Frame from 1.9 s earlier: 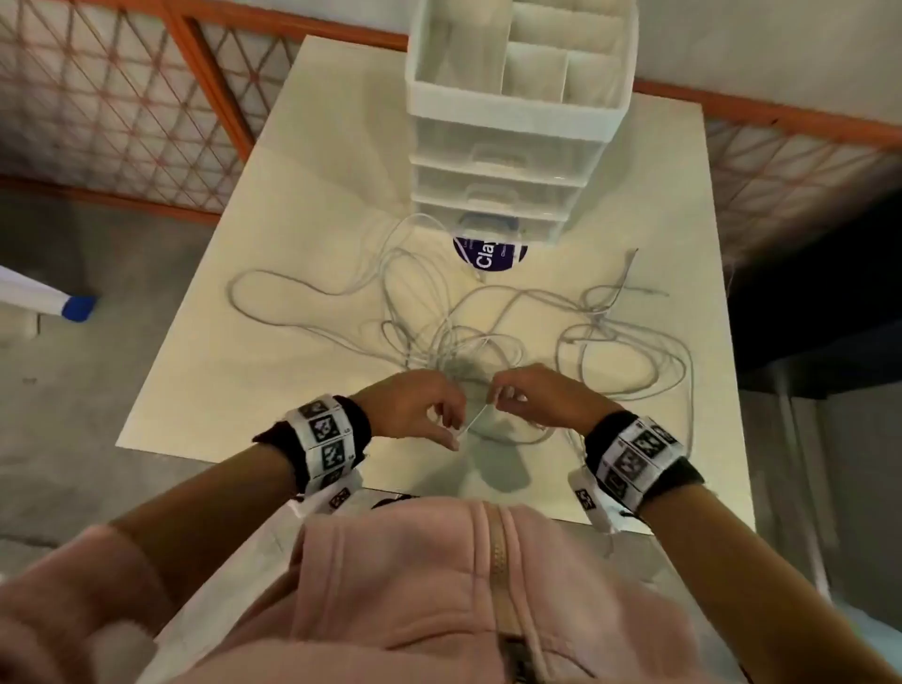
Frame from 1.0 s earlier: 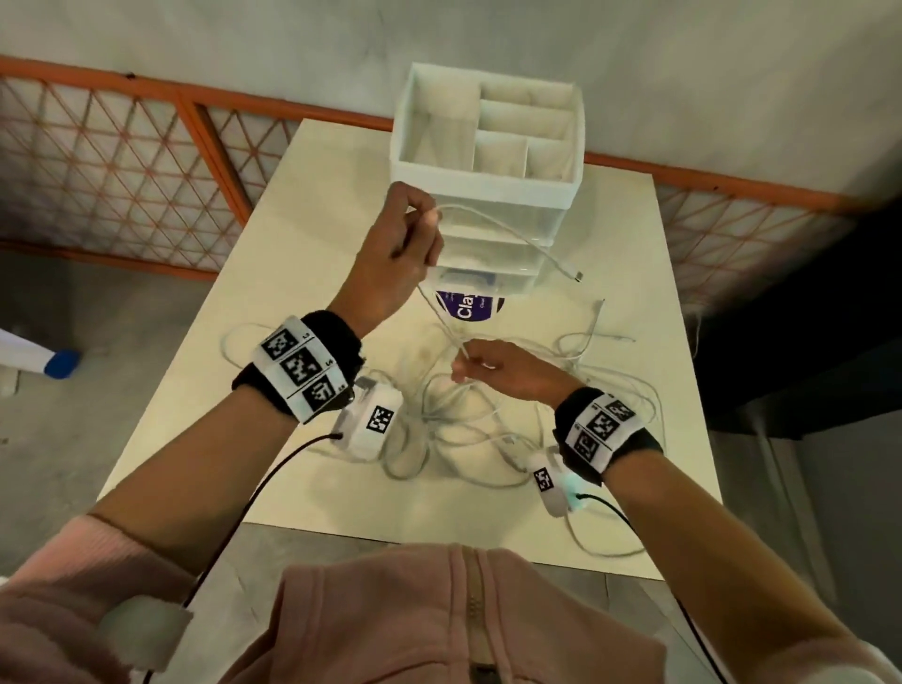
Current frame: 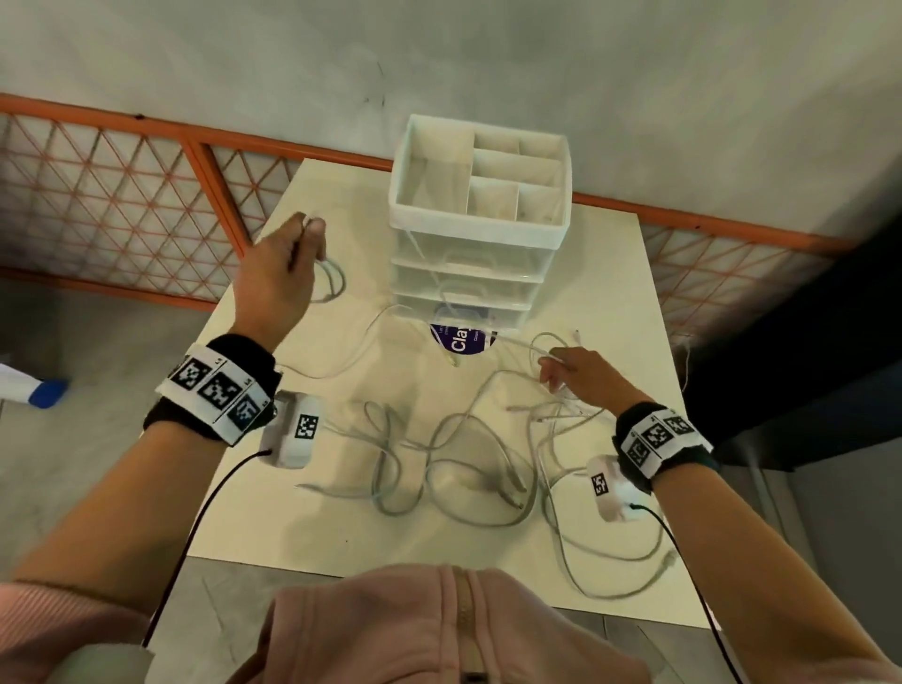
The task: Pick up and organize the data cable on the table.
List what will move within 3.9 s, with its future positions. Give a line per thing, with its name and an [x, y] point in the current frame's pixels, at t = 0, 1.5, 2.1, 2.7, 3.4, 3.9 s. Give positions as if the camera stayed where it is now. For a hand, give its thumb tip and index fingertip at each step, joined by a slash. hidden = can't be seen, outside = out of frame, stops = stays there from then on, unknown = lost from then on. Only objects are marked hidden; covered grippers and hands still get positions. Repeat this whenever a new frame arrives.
bunch of white data cables: [451, 402] [448, 418] [464, 413] [467, 403] [449, 372] [455, 364]
left hand: [316, 220]/[320, 258] [405, 377]/[410, 384] [422, 330]/[424, 332] [458, 344]/[458, 344] [433, 263]/[452, 278] [328, 208]/[324, 243]
right hand: [543, 362]/[545, 383] [534, 444]/[507, 456] [499, 341]/[482, 343] [494, 320]/[500, 294] [424, 381]/[416, 371] [507, 388]/[518, 394]

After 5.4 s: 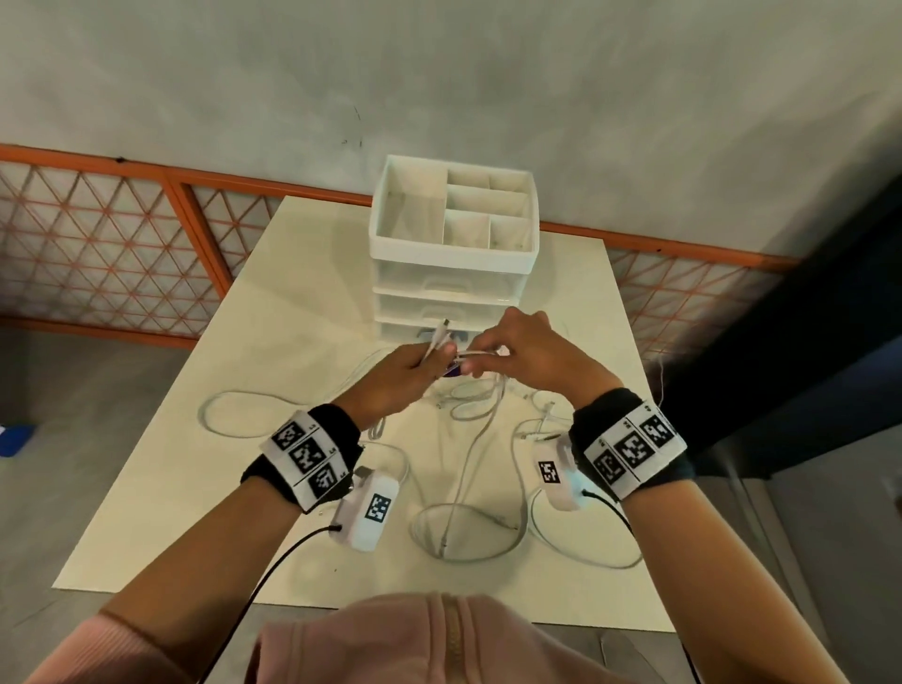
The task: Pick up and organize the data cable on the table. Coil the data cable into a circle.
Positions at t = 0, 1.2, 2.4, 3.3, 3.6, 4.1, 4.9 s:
bunch of white data cables: [468, 395] [448, 382] [429, 393] [439, 414] [431, 412] [420, 377] [448, 351]
left hand: [455, 339]/[458, 374] [302, 254]/[319, 296] [395, 307]/[363, 334] [449, 353]/[439, 373] [422, 315]/[432, 353] [335, 246]/[341, 291] [343, 321]/[332, 333]
right hand: [460, 360]/[466, 369] [494, 411]/[509, 429] [483, 436]/[476, 433] [446, 377]/[443, 372] [414, 385]/[434, 365] [458, 378]/[466, 379] [522, 367]/[552, 377]

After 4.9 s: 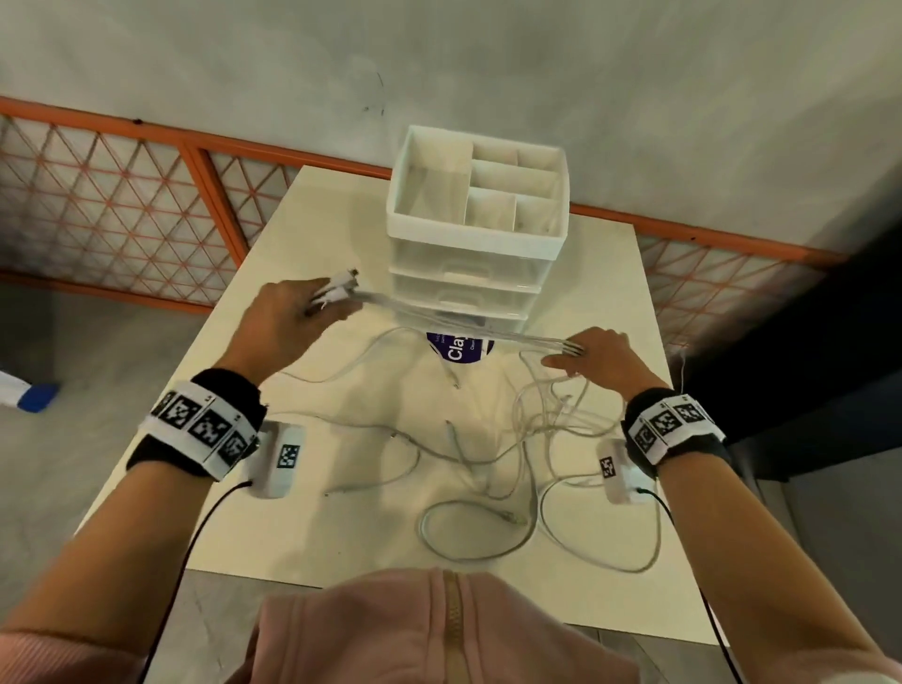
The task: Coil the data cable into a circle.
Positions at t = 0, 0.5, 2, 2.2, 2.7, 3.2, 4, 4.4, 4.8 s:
bunch of white data cables: [465, 338] [451, 417] [407, 375] [388, 341] [456, 343] [465, 265] [447, 311] [402, 291] [441, 370]
left hand: [356, 302]/[344, 315] [370, 416]/[346, 419] [397, 255]/[397, 299] [381, 224]/[390, 272] [430, 336]/[413, 344] [315, 257]/[310, 274] [394, 271]/[392, 281] [323, 241]/[321, 238] [420, 348]/[408, 356]
right hand: [542, 359]/[573, 371] [478, 363]/[492, 345] [384, 377]/[380, 286] [364, 365]/[371, 370] [441, 316]/[467, 326] [519, 291]/[534, 309] [476, 324]/[493, 326] [504, 355]/[514, 332] [504, 487]/[507, 466]

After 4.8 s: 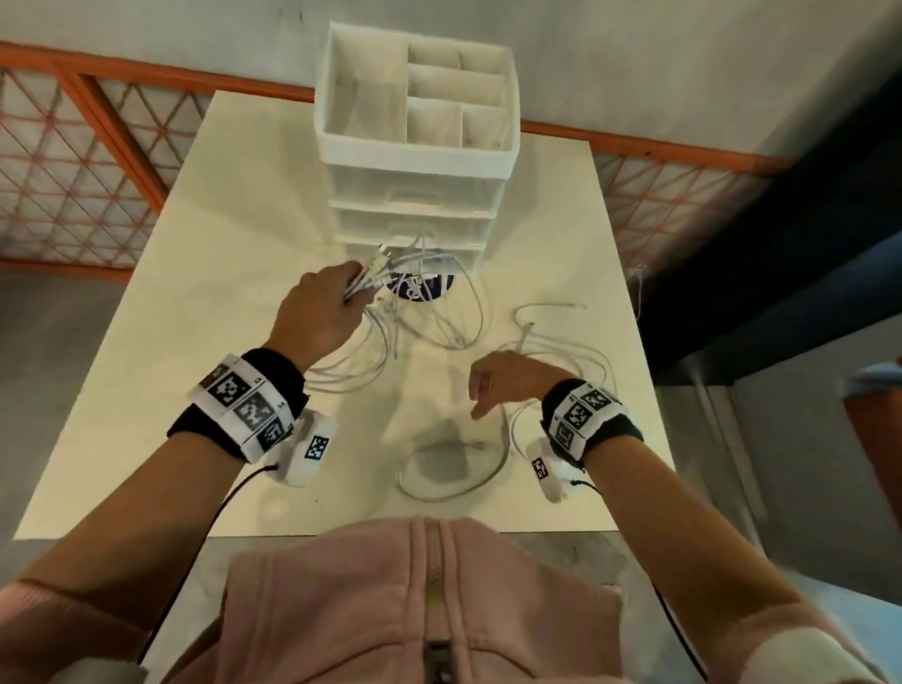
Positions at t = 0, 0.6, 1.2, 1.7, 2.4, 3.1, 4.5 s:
bunch of white data cables: [397, 307] [401, 314] [402, 305] [364, 293] [409, 230] [417, 196] [335, 198]
left hand: [372, 286]/[360, 296] [376, 300]/[362, 295] [421, 293]/[422, 303] [353, 165]/[350, 228] [351, 200]/[351, 202] [304, 275]/[279, 261] [225, 142]/[235, 156]
right hand: [474, 418]/[476, 398] [476, 445]/[473, 430] [405, 271]/[422, 246] [352, 368]/[363, 367] [393, 253]/[424, 259] [506, 102]/[495, 178] [461, 263]/[466, 276]

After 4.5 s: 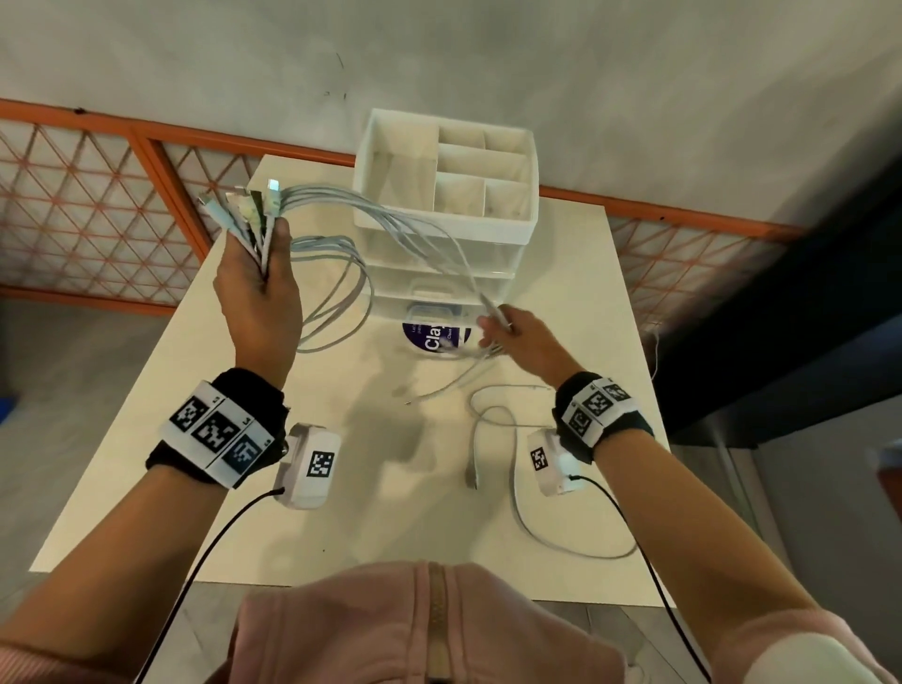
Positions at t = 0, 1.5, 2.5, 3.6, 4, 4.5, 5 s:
bunch of white data cables: [366, 261] [435, 361] [448, 318] [455, 379] stops
left hand: [276, 216]/[281, 225] [438, 287]/[449, 308] [420, 302]/[410, 311] [421, 288]/[446, 312] [428, 290]/[453, 309] [434, 301]/[442, 323] [442, 294]/[465, 307]
right hand: [479, 321]/[484, 332] [408, 363]/[419, 314] [445, 337]/[475, 336] [438, 298]/[435, 275] [444, 306]/[437, 280] [450, 290]/[444, 264] [450, 284]/[449, 275]

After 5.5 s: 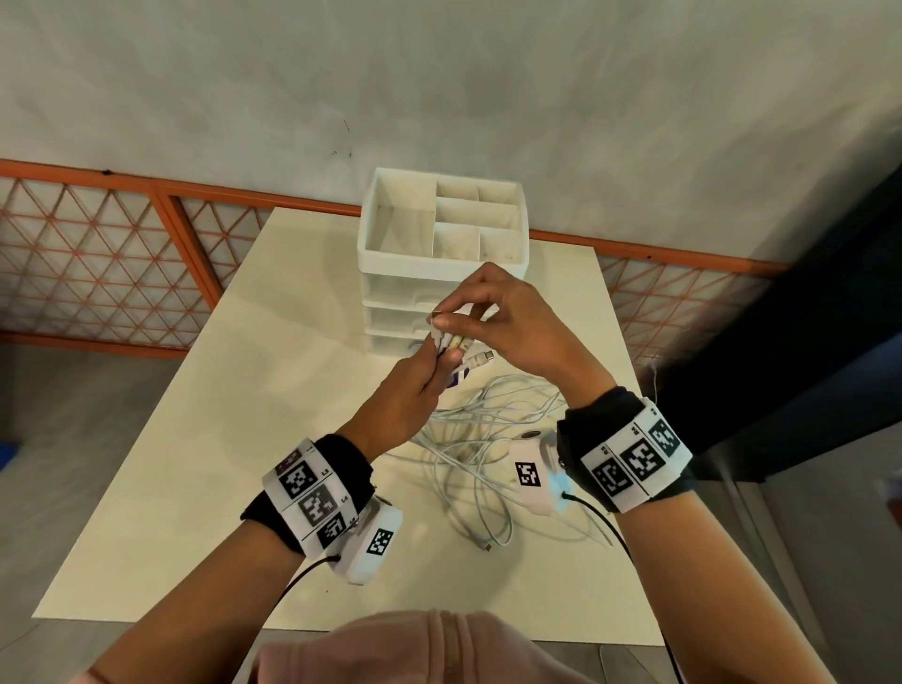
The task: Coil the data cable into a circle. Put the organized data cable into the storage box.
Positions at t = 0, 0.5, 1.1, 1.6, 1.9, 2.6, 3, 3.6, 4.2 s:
bunch of white data cables: [465, 420] [465, 418] [451, 401] [446, 405] [448, 386] [464, 370] [452, 370] [437, 376] [419, 371]
left hand: [462, 343]/[468, 341] [458, 343]/[471, 327] [423, 292]/[426, 324] [378, 284]/[380, 315] [375, 310]/[386, 326] [382, 286]/[372, 336] [424, 299]/[421, 330] [422, 289]/[417, 324] [334, 260]/[350, 290]
right hand: [435, 317]/[429, 310] [455, 323]/[458, 317] [417, 416]/[424, 428] [419, 414]/[420, 381] [424, 362]/[442, 376] [480, 313]/[505, 353] [456, 285]/[466, 338] [417, 317]/[419, 372] [426, 366]/[436, 409]

